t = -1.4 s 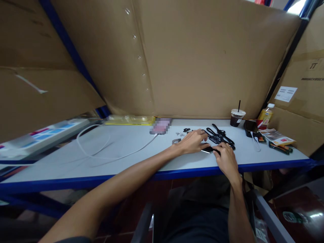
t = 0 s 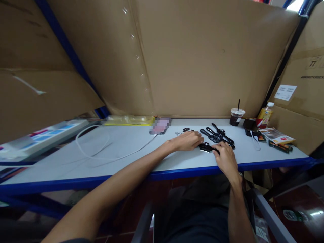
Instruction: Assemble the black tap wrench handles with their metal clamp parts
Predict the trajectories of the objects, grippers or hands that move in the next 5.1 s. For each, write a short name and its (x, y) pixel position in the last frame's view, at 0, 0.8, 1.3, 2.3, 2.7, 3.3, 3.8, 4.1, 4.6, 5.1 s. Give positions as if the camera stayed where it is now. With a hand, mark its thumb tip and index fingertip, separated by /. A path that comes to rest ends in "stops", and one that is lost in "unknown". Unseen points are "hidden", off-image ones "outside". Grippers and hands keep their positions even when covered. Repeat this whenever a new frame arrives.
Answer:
black handle with metal clamp head: (210, 148) (209, 150) (209, 153) (205, 154) (205, 155) (204, 154) (206, 154) (210, 152) stops
left hand: (201, 141)/(199, 145) (204, 146)/(203, 147) (204, 147)/(200, 148) (206, 143)/(203, 145) (206, 143)/(203, 143) (205, 143)/(204, 145) (205, 145)/(203, 145) (204, 138)/(201, 140) (207, 148)/(203, 146) (207, 151)/(203, 145)
right hand: (215, 150)/(211, 147) (219, 152)/(207, 147) (213, 154)/(209, 153) (206, 156)/(206, 150) (205, 156)/(205, 154) (204, 156)/(205, 154) (205, 157)/(206, 155) (216, 157)/(216, 156) (214, 156)/(216, 155) (213, 156)/(216, 154)

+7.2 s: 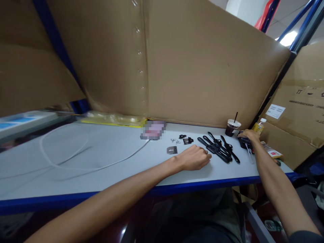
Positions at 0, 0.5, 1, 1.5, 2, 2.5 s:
black smartphone: (245, 140) (244, 140) (245, 138) (252, 142) (256, 150) (259, 151)
left hand: (207, 160)/(203, 161) (208, 160)/(204, 161) (213, 156)/(215, 153) (240, 138)/(250, 146) (243, 141)/(253, 151) (246, 142)/(257, 152)
right hand: (238, 135)/(244, 135) (239, 136)/(244, 136) (243, 134)/(251, 138) (240, 146)/(256, 141) (250, 166)/(255, 151) (257, 160)/(256, 150)

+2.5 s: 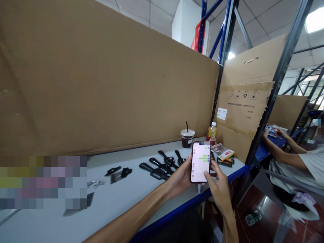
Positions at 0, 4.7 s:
black smartphone: (200, 162) (196, 154)
left hand: (193, 154)/(208, 159) (94, 157)/(100, 152)
right hand: (205, 171)/(207, 158) (187, 169)/(203, 157)

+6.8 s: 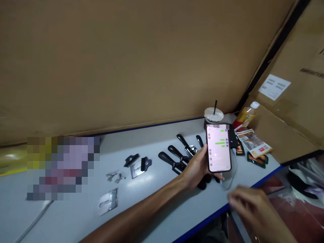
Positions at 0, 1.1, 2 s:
left hand: (208, 143)/(223, 144) (207, 142)/(217, 143) (210, 142)/(215, 148)
right hand: (231, 186)/(228, 185) (221, 153)/(218, 145) (222, 162)/(213, 141)

